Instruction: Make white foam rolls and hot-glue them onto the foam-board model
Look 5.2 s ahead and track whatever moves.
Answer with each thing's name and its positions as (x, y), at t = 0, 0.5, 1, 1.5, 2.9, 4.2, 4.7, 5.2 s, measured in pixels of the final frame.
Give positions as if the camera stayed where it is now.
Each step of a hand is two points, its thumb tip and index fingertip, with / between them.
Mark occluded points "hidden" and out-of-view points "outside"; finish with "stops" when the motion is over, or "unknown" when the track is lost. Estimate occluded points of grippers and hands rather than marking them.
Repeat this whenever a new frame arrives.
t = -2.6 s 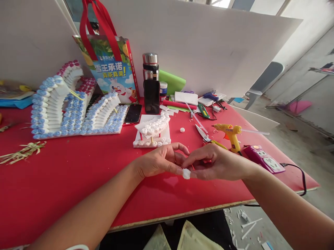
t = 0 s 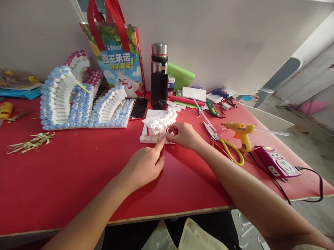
left hand: (163, 156)/(165, 136) (166, 153)/(166, 134) (166, 151)/(164, 136) (165, 150)/(164, 134) (165, 150)/(165, 135) (162, 150)/(167, 139) (163, 150)/(167, 139) (150, 140)/(149, 141)
right hand: (169, 137)/(171, 136) (170, 137)/(172, 136) (169, 135)/(168, 135) (177, 134)/(171, 131) (173, 139)/(170, 140) (177, 142)/(176, 139) (181, 133)/(180, 132) (188, 124)/(188, 126)

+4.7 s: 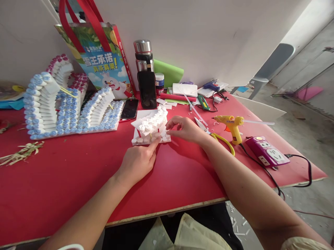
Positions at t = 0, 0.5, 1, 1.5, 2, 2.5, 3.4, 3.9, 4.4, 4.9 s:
small white foam roll: (181, 123) (181, 123) (181, 123) (181, 123) (181, 123) (181, 123) (189, 151) (180, 138) (175, 132) (176, 133)
yellow hot glue gun: (232, 124) (232, 124) (232, 124) (232, 124) (232, 124) (231, 122) (225, 92) (212, 109) (216, 134) (214, 135)
left hand: (152, 150)/(157, 138) (136, 142)/(136, 143) (149, 150)/(150, 150) (180, 156)/(194, 156) (184, 162)/(196, 162) (182, 140)/(190, 137) (195, 151)/(197, 151) (182, 140)/(185, 134) (173, 133)/(176, 131) (174, 133)/(176, 133)
right hand: (170, 132)/(169, 131) (176, 122)/(176, 123) (174, 121)/(178, 125) (193, 111)/(192, 115) (248, 141)/(249, 140) (228, 128)/(230, 131) (218, 99)/(209, 99) (209, 110)/(202, 116) (212, 137)/(207, 145) (210, 139)/(207, 150)

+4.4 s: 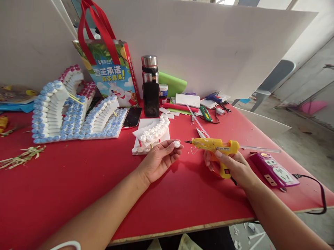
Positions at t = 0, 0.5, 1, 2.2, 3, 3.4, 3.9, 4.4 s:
yellow hot glue gun: (219, 150) (217, 151) (217, 151) (219, 151) (220, 150) (225, 149) stops
left hand: (175, 145)/(178, 143) (176, 145)/(178, 145) (176, 146)/(179, 145) (177, 146)/(179, 143) (181, 147)/(181, 144) (185, 154)/(186, 147) (179, 151)/(185, 144) (178, 150)/(180, 145)
right hand: (215, 152)/(210, 160) (213, 154)/(210, 165) (212, 154)/(211, 166) (212, 154)/(215, 169) (214, 153)/(216, 169) (218, 151)/(218, 164) stops

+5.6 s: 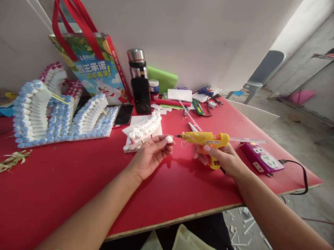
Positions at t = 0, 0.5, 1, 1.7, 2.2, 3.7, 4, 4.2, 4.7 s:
small white foam roll: (169, 139) (171, 140) (171, 141) (171, 141) (168, 138) (171, 151) (175, 156) (178, 162) (118, 154)
yellow hot glue gun: (210, 143) (208, 144) (207, 145) (208, 144) (209, 144) hidden (221, 130) stops
left hand: (168, 141)/(171, 139) (169, 142)/(172, 139) (170, 142)/(172, 139) (169, 142)/(172, 139) (167, 140)/(169, 137) (170, 154)/(174, 151) (176, 160)/(179, 158) (181, 165)/(182, 163) (119, 157)/(120, 151)
right hand: (205, 148)/(200, 154) (203, 149)/(204, 159) stops

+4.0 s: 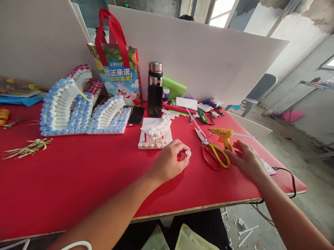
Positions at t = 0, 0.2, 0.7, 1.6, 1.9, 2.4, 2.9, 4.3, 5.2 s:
small white foam roll: (188, 153) (191, 157) (138, 147) (144, 136) (145, 139) hidden hidden hidden hidden
small white foam-board model: (156, 133) (156, 133) (156, 133) (158, 133) (159, 135) (163, 141) stops
left hand: (189, 156)/(191, 155) (193, 160)/(194, 159) (140, 149)/(138, 145) (147, 134)/(144, 134) (149, 136)/(146, 136) (160, 146)/(157, 145) (158, 144)/(157, 143) (159, 147)/(157, 147) (160, 147)/(161, 146)
right hand: (225, 150)/(232, 143) (234, 160)/(237, 147) (174, 146)/(177, 142) (174, 146)/(171, 132) (175, 148)/(172, 132) (186, 146)/(177, 133) stops

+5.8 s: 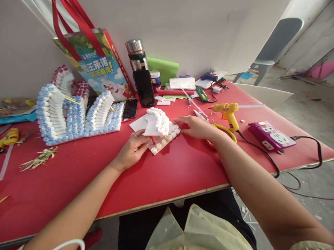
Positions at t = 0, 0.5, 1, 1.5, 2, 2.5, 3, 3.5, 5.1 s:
left hand: (149, 143)/(156, 142) (151, 142)/(160, 139) (153, 141)/(162, 137) (153, 141)/(162, 139) (153, 140)/(161, 141) (153, 144)/(159, 142) (155, 147)/(160, 142) (134, 140)/(144, 137) (133, 133)/(139, 134)
right hand: (182, 130)/(172, 122) (182, 130)/(172, 121) (182, 130)/(172, 122) (182, 130)/(172, 121) (183, 130)/(172, 123) (184, 126)/(170, 126) (187, 138)/(162, 135) (188, 139)/(165, 135) (195, 127)/(181, 118)

